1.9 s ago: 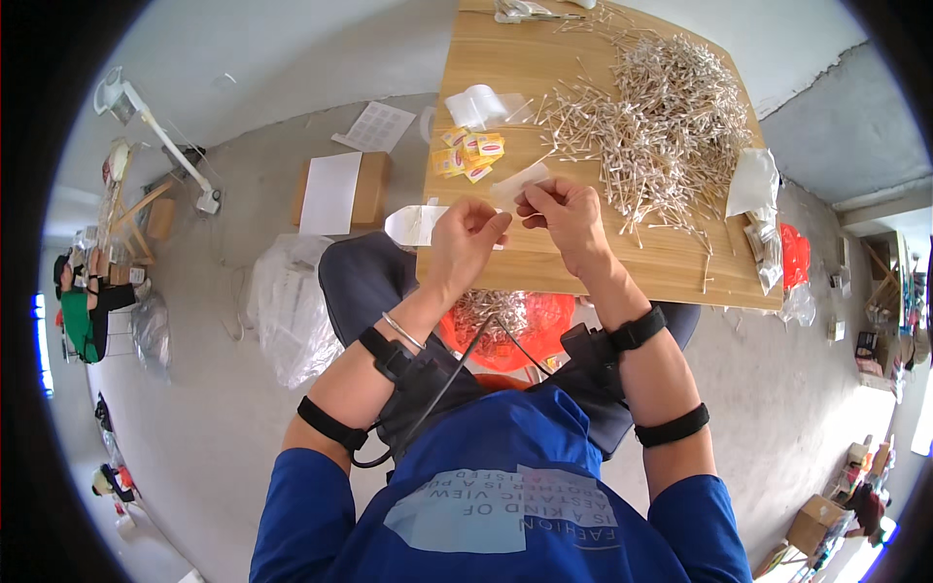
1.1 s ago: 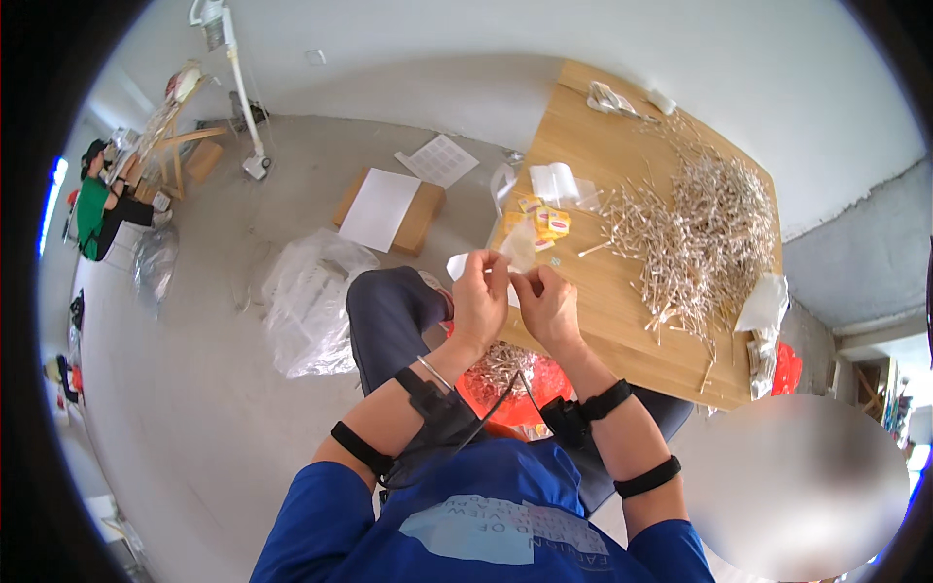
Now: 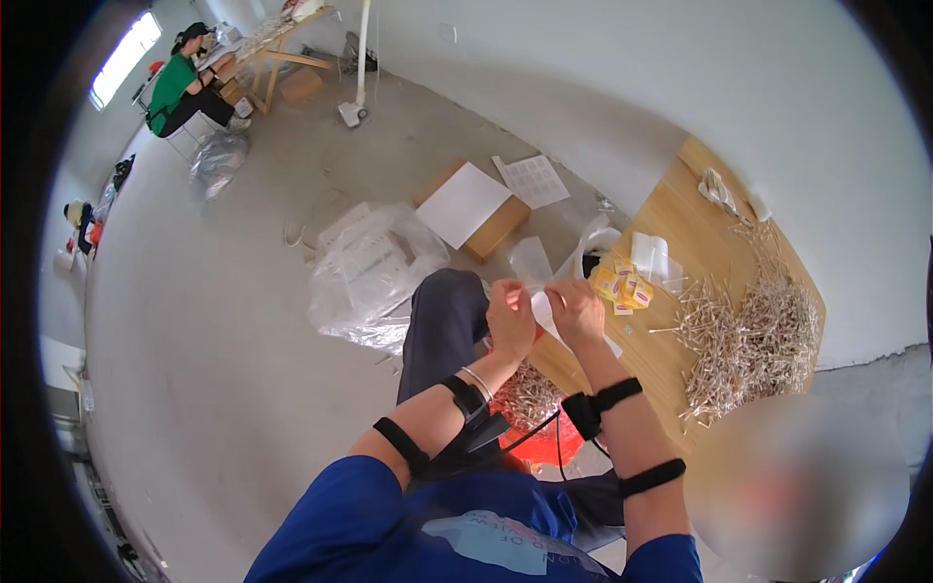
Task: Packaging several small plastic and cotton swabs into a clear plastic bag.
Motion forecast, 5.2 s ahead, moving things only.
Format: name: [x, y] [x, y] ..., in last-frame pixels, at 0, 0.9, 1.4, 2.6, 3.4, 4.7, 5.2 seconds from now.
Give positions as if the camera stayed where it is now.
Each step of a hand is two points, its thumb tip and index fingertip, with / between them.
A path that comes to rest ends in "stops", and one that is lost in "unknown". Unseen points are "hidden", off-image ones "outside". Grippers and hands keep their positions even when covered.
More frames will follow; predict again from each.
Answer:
small clear plastic bag: [531, 264] [527, 291] [529, 287] [505, 289] [530, 298] stops
left hand: [525, 291]/[520, 287] [531, 314]/[511, 307] [533, 312]/[509, 309] [513, 309]/[491, 301] [603, 393]/[626, 367] [604, 379]/[615, 351] [600, 378]/[607, 362]
right hand: [549, 293]/[550, 289] [563, 293]/[560, 270] [559, 295]/[559, 274] [564, 306]/[571, 287] [617, 391]/[646, 376] [627, 386]/[639, 366] [643, 372]/[653, 365]

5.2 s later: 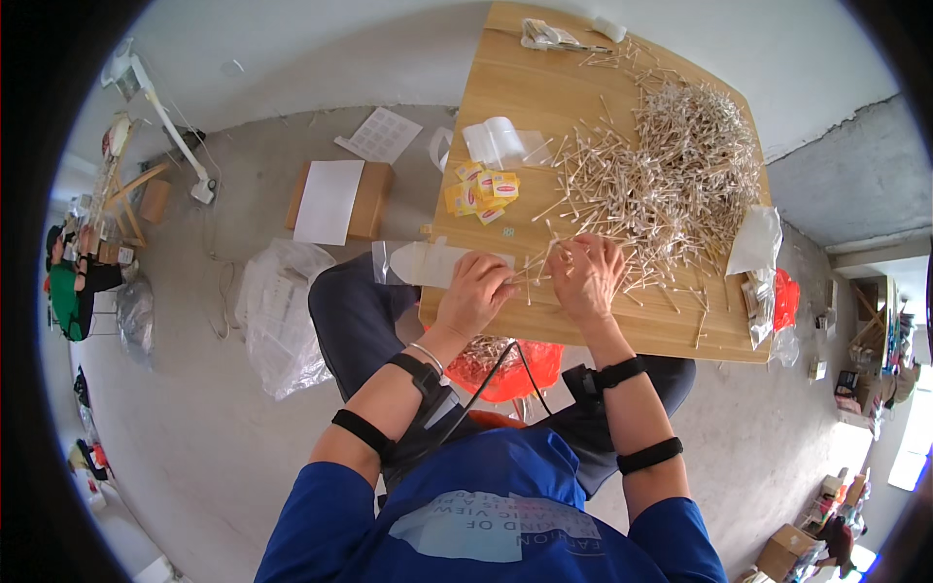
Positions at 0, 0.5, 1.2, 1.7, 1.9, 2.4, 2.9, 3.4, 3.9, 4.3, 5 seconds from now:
left hand: [514, 293]/[510, 273] [518, 288]/[509, 251] [498, 285]/[501, 243] [492, 281]/[502, 248] [495, 280]/[502, 253] [486, 272]/[492, 245] [489, 273]/[499, 252] [507, 281]/[506, 252] [504, 274]/[508, 254] [481, 260]/[490, 242] [379, 138]/[384, 125]
right hand: [559, 260]/[565, 246] [542, 275]/[542, 265] [541, 286]/[542, 280] [537, 291]/[542, 279] [539, 284]/[544, 277] [543, 275]/[547, 269] [541, 267]/[543, 259] [552, 295]/[558, 288] [568, 293]/[569, 293] [512, 354]/[503, 334] [456, 391]/[448, 384]

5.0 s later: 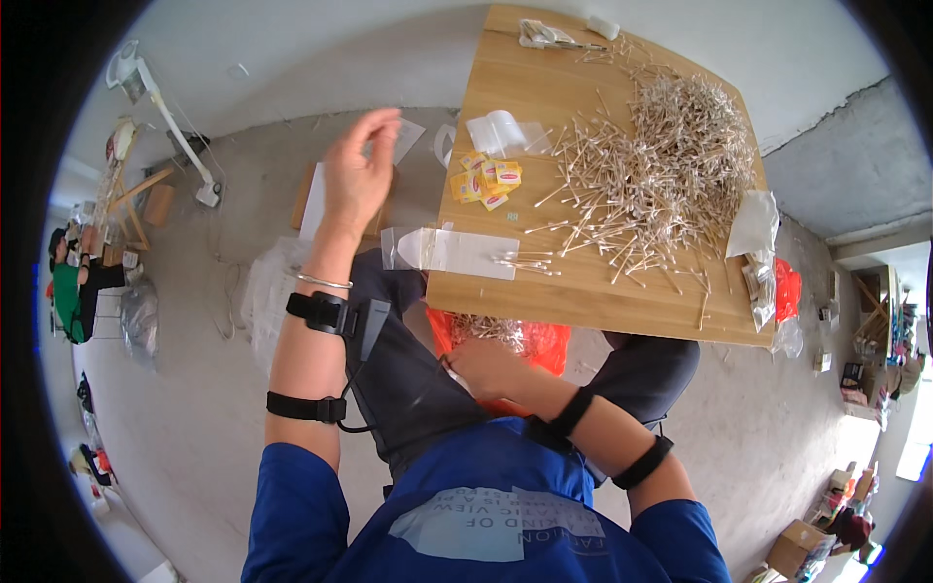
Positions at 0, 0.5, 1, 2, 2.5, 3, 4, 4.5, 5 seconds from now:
left hand: [391, 124]/[395, 114] [344, 119]/[344, 110] [493, 282]/[501, 268] [481, 262]/[481, 249] [483, 267]/[483, 253] [500, 281]/[506, 250] [502, 274]/[504, 234] [495, 271]/[495, 240] [491, 268]/[498, 243]
right hand: [464, 378]/[457, 371] [478, 354]/[477, 345] [513, 275]/[513, 268] [539, 348]/[526, 311] [510, 355]/[490, 339] [523, 309]/[531, 262] [523, 295]/[537, 248] [536, 312]/[530, 288] [507, 308]/[524, 256]

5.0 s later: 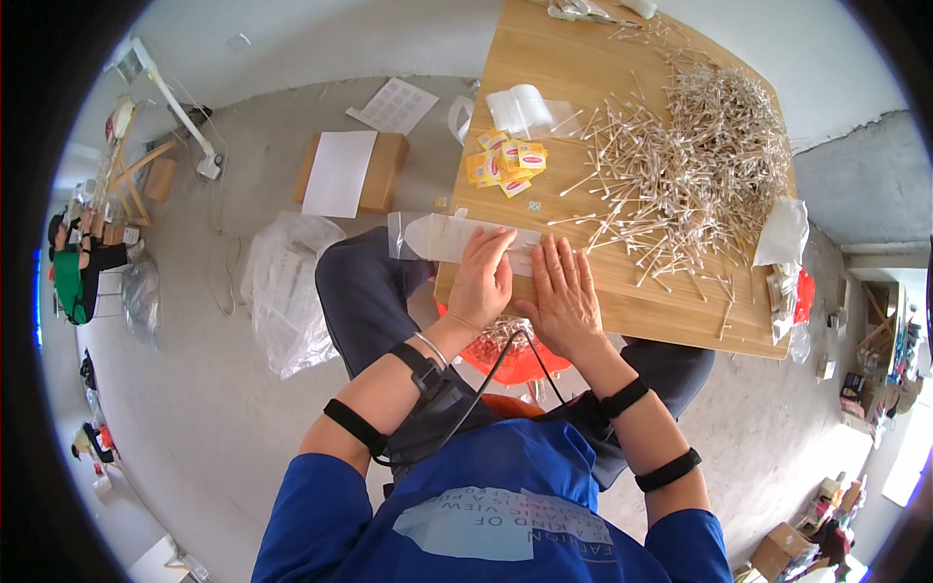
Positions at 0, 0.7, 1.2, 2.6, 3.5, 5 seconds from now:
left hand: [504, 259]/[513, 232] [497, 255]/[509, 226] [495, 253]/[509, 226] [502, 253]/[509, 221] [481, 241]/[497, 215] [481, 246]/[496, 218]
right hand: [519, 303]/[540, 247] [514, 302]/[538, 246] [523, 296]/[542, 243] [519, 296]/[546, 244] [529, 302]/[556, 251] [545, 270]/[548, 260]

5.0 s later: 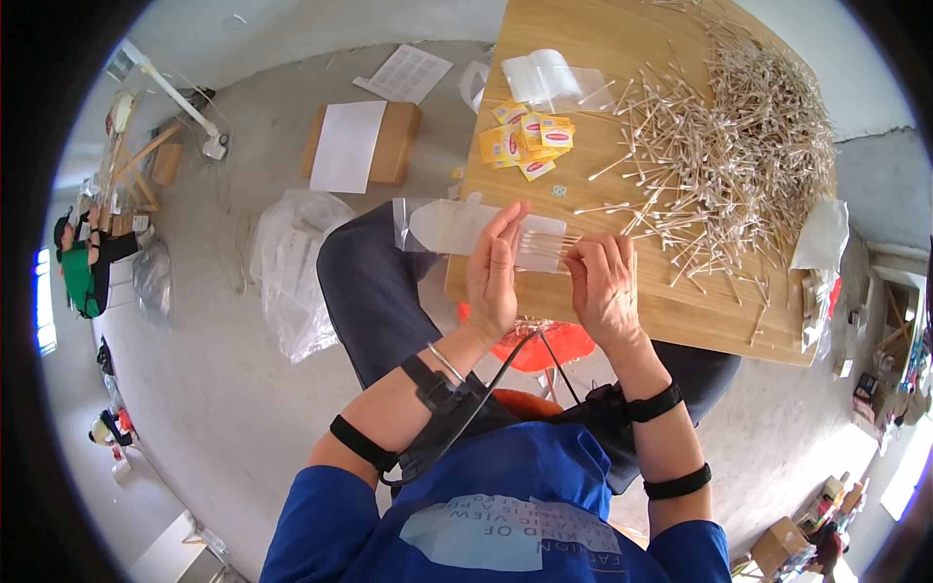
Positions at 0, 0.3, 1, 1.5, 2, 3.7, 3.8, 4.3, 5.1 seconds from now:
single cotton swab: hidden [558, 259] [542, 294] hidden hidden hidden hidden hidden hidden
right hand: [570, 264]/[574, 254] [582, 266]/[588, 261] [556, 298]/[565, 283] [550, 315]/[550, 301] [552, 267]/[553, 234] [676, 373]/[670, 348] [670, 371]/[665, 343] [497, 474]/[470, 456] [416, 335]/[411, 301]

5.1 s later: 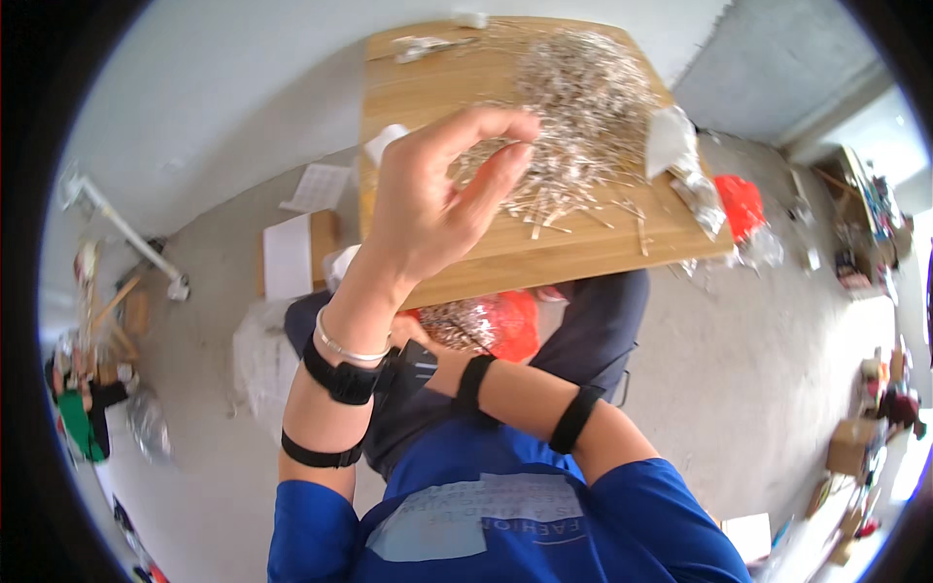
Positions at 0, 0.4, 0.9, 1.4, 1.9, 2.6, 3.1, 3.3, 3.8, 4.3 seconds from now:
left hand: [517, 151]/[529, 129] [381, 108]/[397, 92] [323, 141]/[333, 128] [324, 147]/[336, 133] [357, 133]/[364, 125] [299, 183]/[303, 171] [355, 381]/[344, 347] [313, 322]/[301, 311] [253, 269]/[244, 264] [309, 352]/[304, 345]
right hand: [367, 361]/[358, 339] [418, 366]/[402, 346] [590, 383]/[589, 372] [612, 343]/[614, 339] [612, 325]/[612, 319] [517, 345]/[512, 341] [512, 312]/[513, 302] [510, 295]/[511, 289] [465, 253]/[465, 245] [437, 293]/[437, 291]

